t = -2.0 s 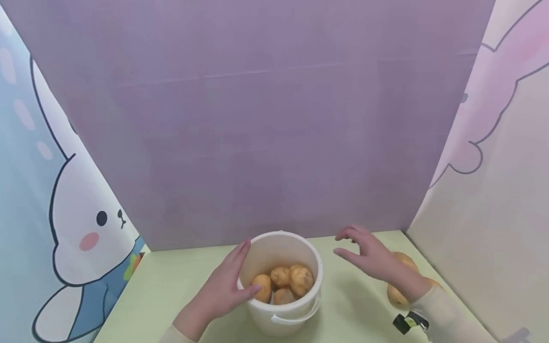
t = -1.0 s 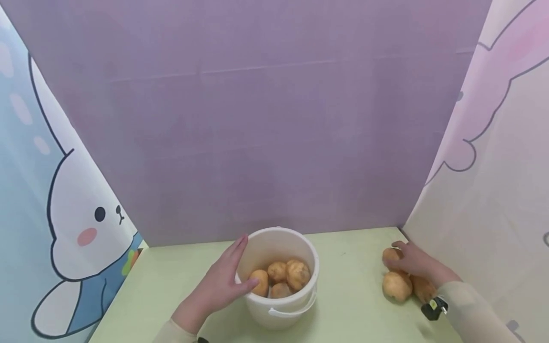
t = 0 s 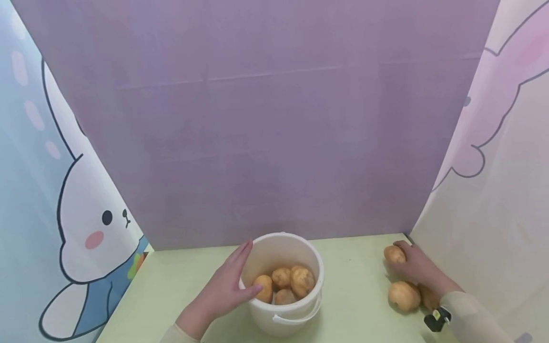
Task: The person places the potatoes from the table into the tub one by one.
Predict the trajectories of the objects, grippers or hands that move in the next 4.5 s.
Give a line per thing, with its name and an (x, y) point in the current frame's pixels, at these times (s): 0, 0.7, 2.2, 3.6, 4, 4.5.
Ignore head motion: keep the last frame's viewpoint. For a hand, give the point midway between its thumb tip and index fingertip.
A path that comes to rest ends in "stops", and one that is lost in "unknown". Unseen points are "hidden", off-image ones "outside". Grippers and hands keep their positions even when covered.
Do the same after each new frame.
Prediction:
oval yellow potato: (395, 255) (376, 245) (333, 236) (283, 257) (279, 258) (267, 298)
right hand: (388, 254) (369, 243) (324, 236) (272, 259) (269, 259) (287, 261)

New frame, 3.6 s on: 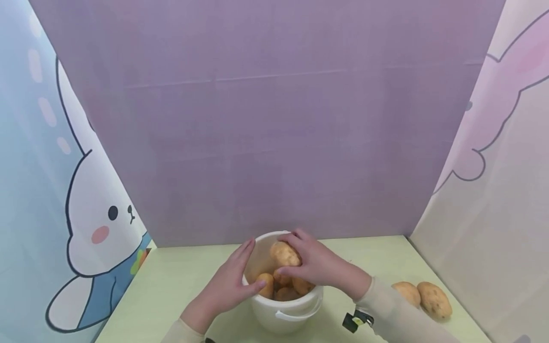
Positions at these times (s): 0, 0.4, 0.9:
oval yellow potato: (286, 254) (282, 256) (270, 294)
right hand: (276, 257) (272, 256) (291, 258)

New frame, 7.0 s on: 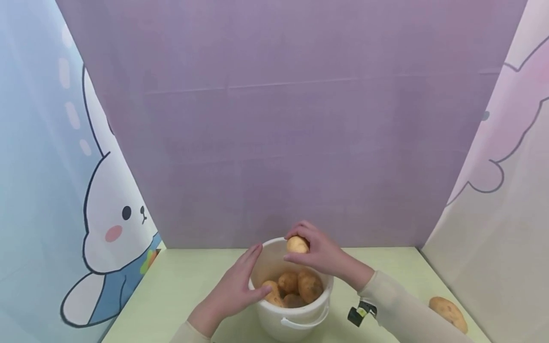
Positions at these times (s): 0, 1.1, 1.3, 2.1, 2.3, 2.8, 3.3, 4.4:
smooth yellow potato: (298, 247) (285, 248) (280, 280) stops
dark-speckled yellow potato: (449, 314) (449, 314) (449, 314) (449, 314) (449, 314) (449, 314) hidden (426, 299)
right hand: (283, 251) (270, 253) (273, 253) (381, 275) (405, 287) (423, 300) unknown

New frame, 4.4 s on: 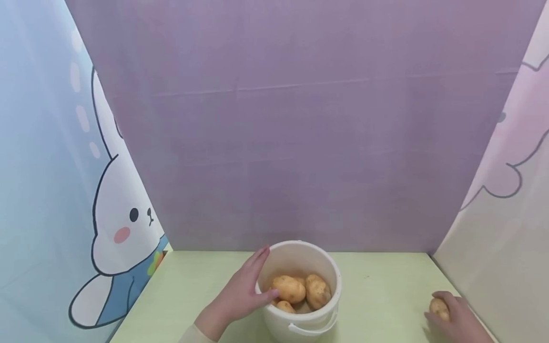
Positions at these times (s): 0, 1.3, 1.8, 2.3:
dark-speckled yellow potato: (441, 310) (359, 251) (338, 251) (321, 254)
right hand: (428, 305) (346, 252) (324, 251) (309, 254)

